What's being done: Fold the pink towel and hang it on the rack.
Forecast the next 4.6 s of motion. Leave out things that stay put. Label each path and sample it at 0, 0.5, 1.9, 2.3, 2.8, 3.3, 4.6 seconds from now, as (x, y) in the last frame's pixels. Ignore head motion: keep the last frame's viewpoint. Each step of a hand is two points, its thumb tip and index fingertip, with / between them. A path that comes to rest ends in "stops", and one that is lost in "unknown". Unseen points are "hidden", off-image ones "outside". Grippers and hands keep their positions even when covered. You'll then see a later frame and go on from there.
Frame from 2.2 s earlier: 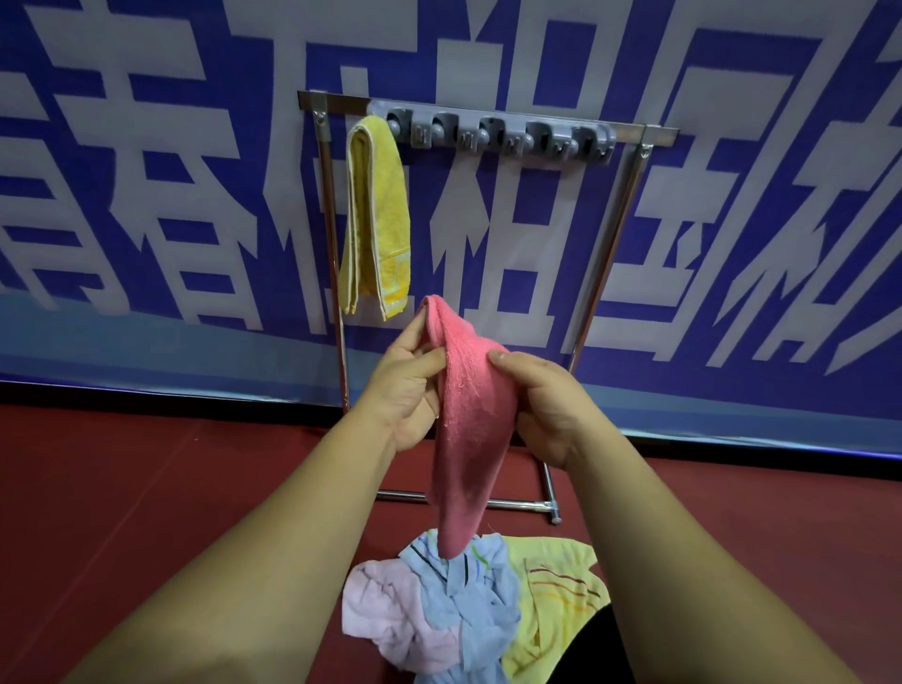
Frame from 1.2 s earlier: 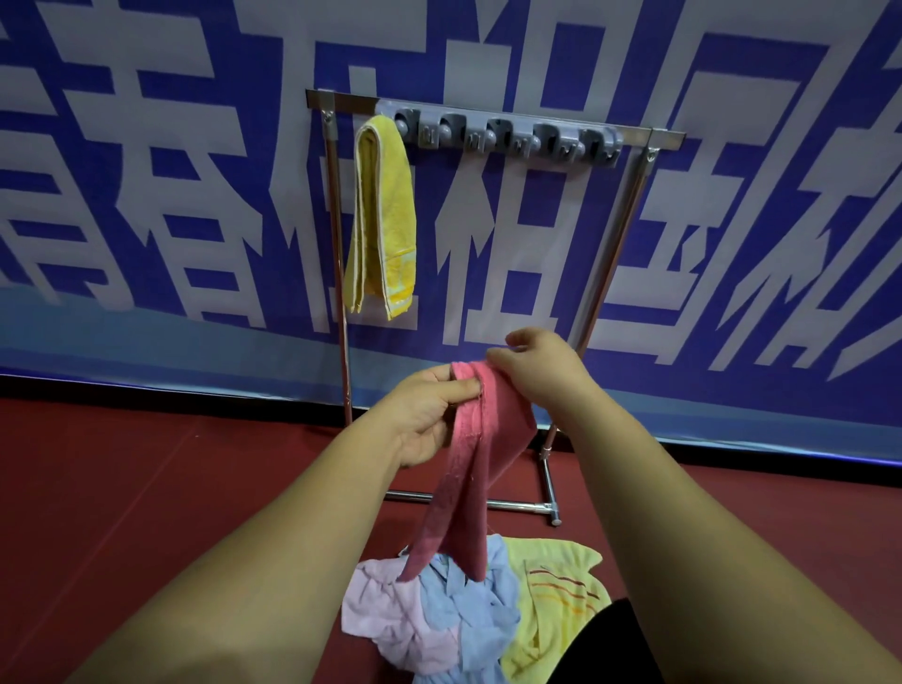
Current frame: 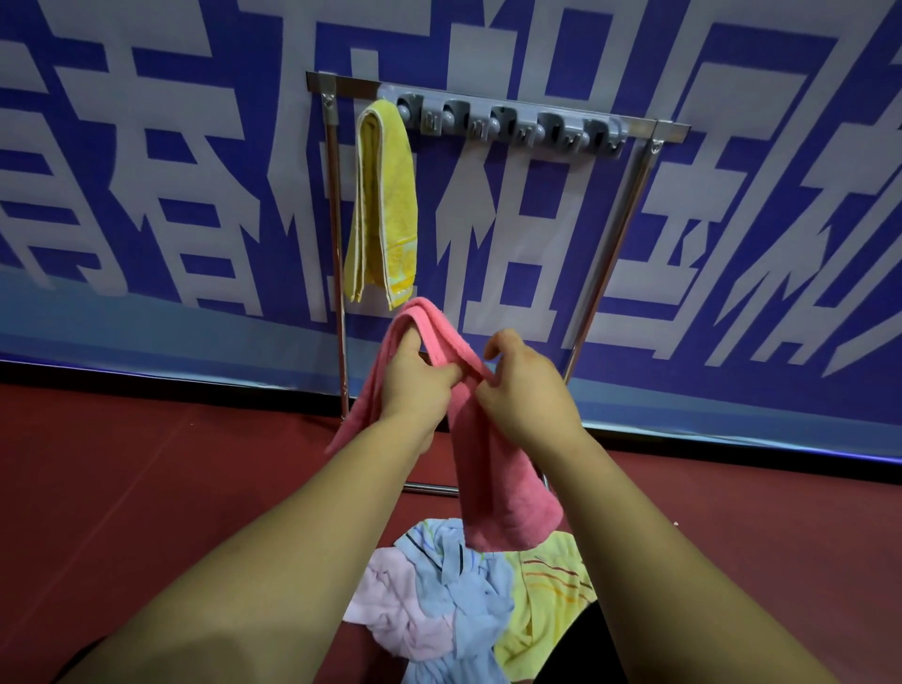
pink towel: (472, 409) (461, 374) (472, 431) (485, 439) (457, 467) (468, 456) (464, 433)
left hand: (467, 366)/(441, 324) (462, 366)/(445, 317) (479, 382)/(491, 351) (465, 364)/(476, 363) (485, 394)/(480, 386) (472, 391)/(468, 392) (458, 341)/(473, 324)
right hand: (486, 379)/(491, 358) (469, 411)/(489, 398) (491, 349)/(481, 355) (481, 377)/(481, 369) (472, 359)/(487, 382) (464, 386)/(475, 398) (464, 343)/(487, 337)

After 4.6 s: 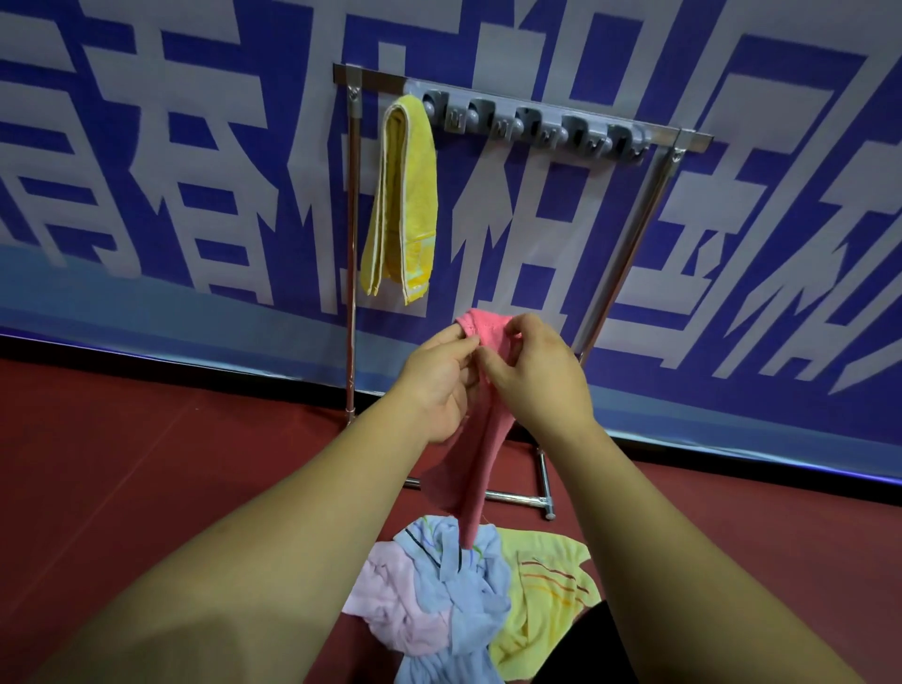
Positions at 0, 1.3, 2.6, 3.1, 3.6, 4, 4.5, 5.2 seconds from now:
pink towel: (479, 430) (474, 368) (491, 422) (481, 407) (518, 362) (578, 265) (541, 222) (457, 129)
left hand: (478, 339)/(492, 323) (469, 329)/(470, 315) (481, 361)/(497, 364) (439, 331)/(449, 324) (509, 247)/(527, 246) (593, 219)/(582, 222) (529, 196)/(534, 199) (439, 70)/(455, 74)
right hand: (484, 341)/(506, 336) (489, 369)/(497, 366) (502, 350)/(496, 365) (489, 370)/(482, 375) (530, 254)/(517, 267) (622, 209)/(613, 224) (590, 151)/(580, 164) (490, 87)/(477, 89)

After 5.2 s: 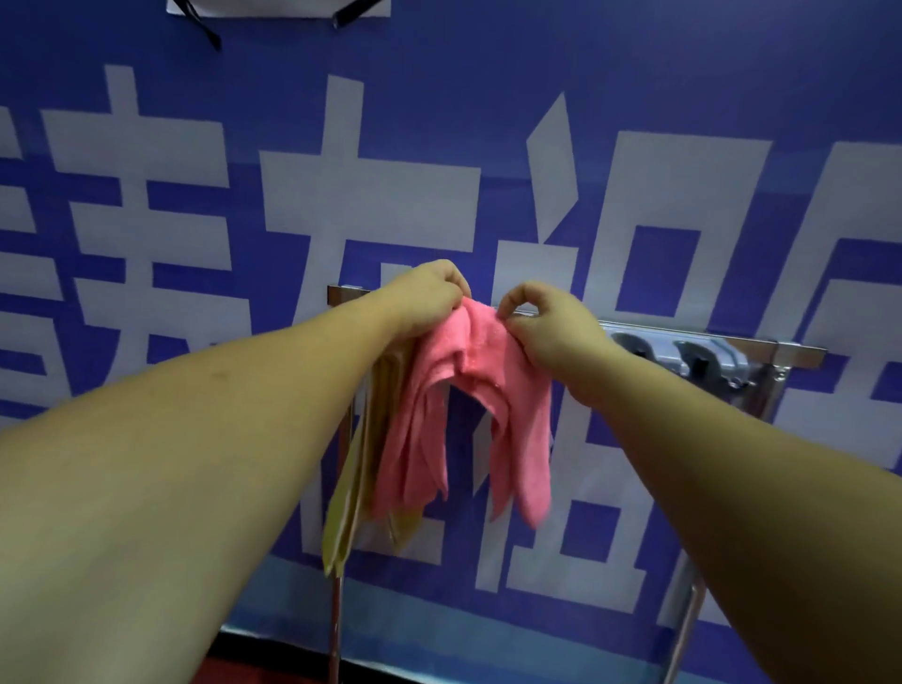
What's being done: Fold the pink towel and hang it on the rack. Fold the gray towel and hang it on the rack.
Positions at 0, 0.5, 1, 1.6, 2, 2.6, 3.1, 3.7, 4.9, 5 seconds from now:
pink towel: (472, 364) (416, 466) (413, 494) (417, 494) (405, 480) (434, 480) outside stops
left hand: (446, 297)/(468, 299) (469, 338)/(468, 335) (434, 357)/(448, 356) (447, 349)/(455, 331) (454, 355)/(463, 345) (442, 372)/(458, 316) (538, 532)/(506, 436) outside outside outside
right hand: (515, 317)/(497, 319) (475, 343)/(474, 346) (445, 405)/(473, 334) (448, 404)/(466, 358) (503, 384)/(491, 358) (527, 413)/(521, 379) (669, 548)/(683, 462) outside outside outside

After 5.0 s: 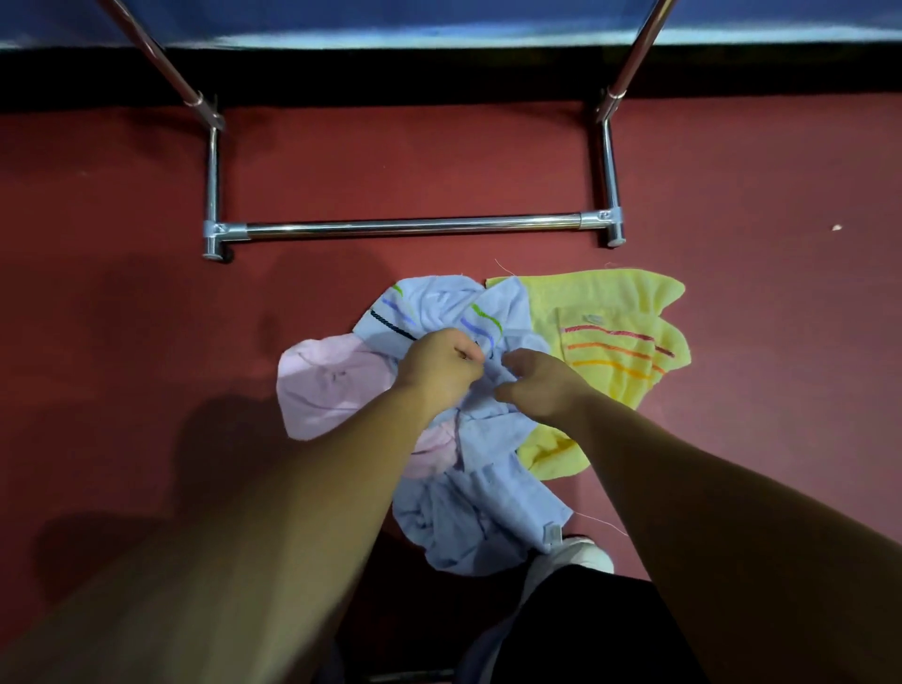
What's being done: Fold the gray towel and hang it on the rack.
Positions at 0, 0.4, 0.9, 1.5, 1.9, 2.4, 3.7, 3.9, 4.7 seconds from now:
blue-gray striped towel: (454, 322) (475, 338) hidden hidden hidden hidden hidden hidden hidden
left hand: (472, 368)/(479, 362) (489, 271)/(533, 254) unknown
right hand: (499, 391)/(500, 384) (517, 344)/(501, 335) unknown

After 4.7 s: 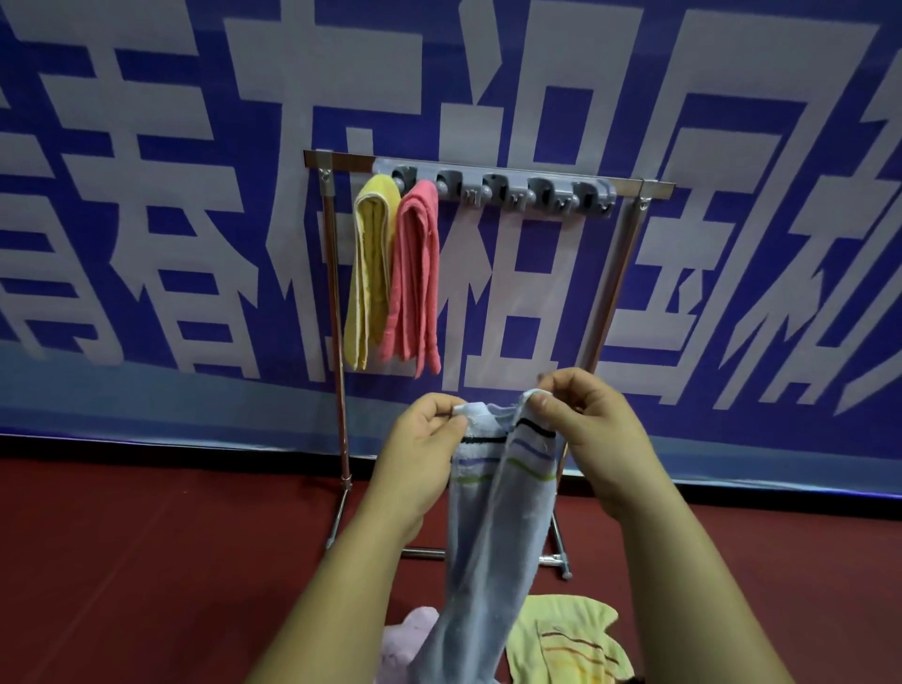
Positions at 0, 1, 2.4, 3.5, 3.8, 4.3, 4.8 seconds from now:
blue-gray striped towel: (489, 536) (470, 568) (473, 522) (476, 515) (466, 555) (477, 581) (469, 541)
left hand: (459, 419)/(471, 417) (471, 451)/(487, 436) (403, 402)/(416, 386) (463, 439)/(472, 423) (472, 444)/(479, 427) (471, 462)/(479, 434) (462, 439)/(473, 422)
right hand: (536, 399)/(535, 403) (483, 433)/(491, 439) (531, 405)/(540, 393) (509, 422)/(512, 419) (491, 434)/(494, 399) (512, 438)/(500, 415) (513, 433)/(519, 389)

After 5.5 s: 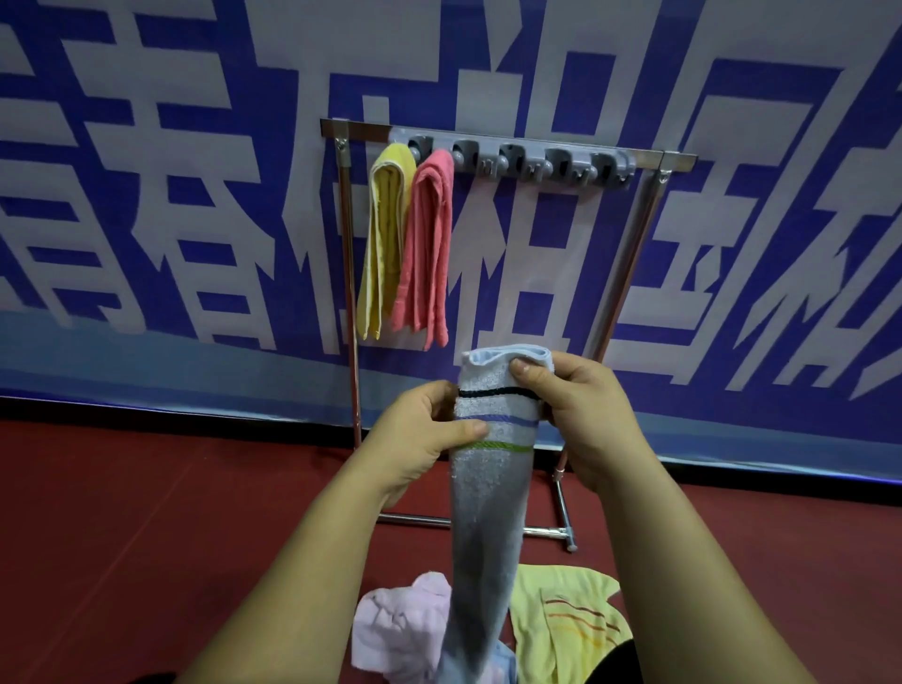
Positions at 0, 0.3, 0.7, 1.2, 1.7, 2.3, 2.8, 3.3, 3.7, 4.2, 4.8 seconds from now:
blue-gray striped towel: (488, 501) (509, 495) (518, 473) (481, 533) (495, 514) (505, 505) (490, 490) (484, 540) (493, 532) (488, 514) (469, 536)
left hand: (485, 431)/(485, 399) (496, 453)/(495, 428) (503, 472)/(499, 446) (472, 429)/(471, 422) (477, 472)/(477, 470) (496, 436)/(494, 410) (486, 448)/(485, 382) (468, 429)/(458, 414) (476, 474)/(464, 424) (473, 450)/(478, 407) (484, 453)/(481, 424)
right hand: (520, 365)/(503, 364) (552, 352)/(535, 356) (571, 341)/(552, 347) (504, 456)/(485, 472) (508, 446)/(501, 449) (519, 425)/(503, 425) (520, 413)/(500, 409) (505, 448)/(488, 445) (508, 452)/(497, 449) (525, 445)/(512, 438) (483, 454)/(488, 432)

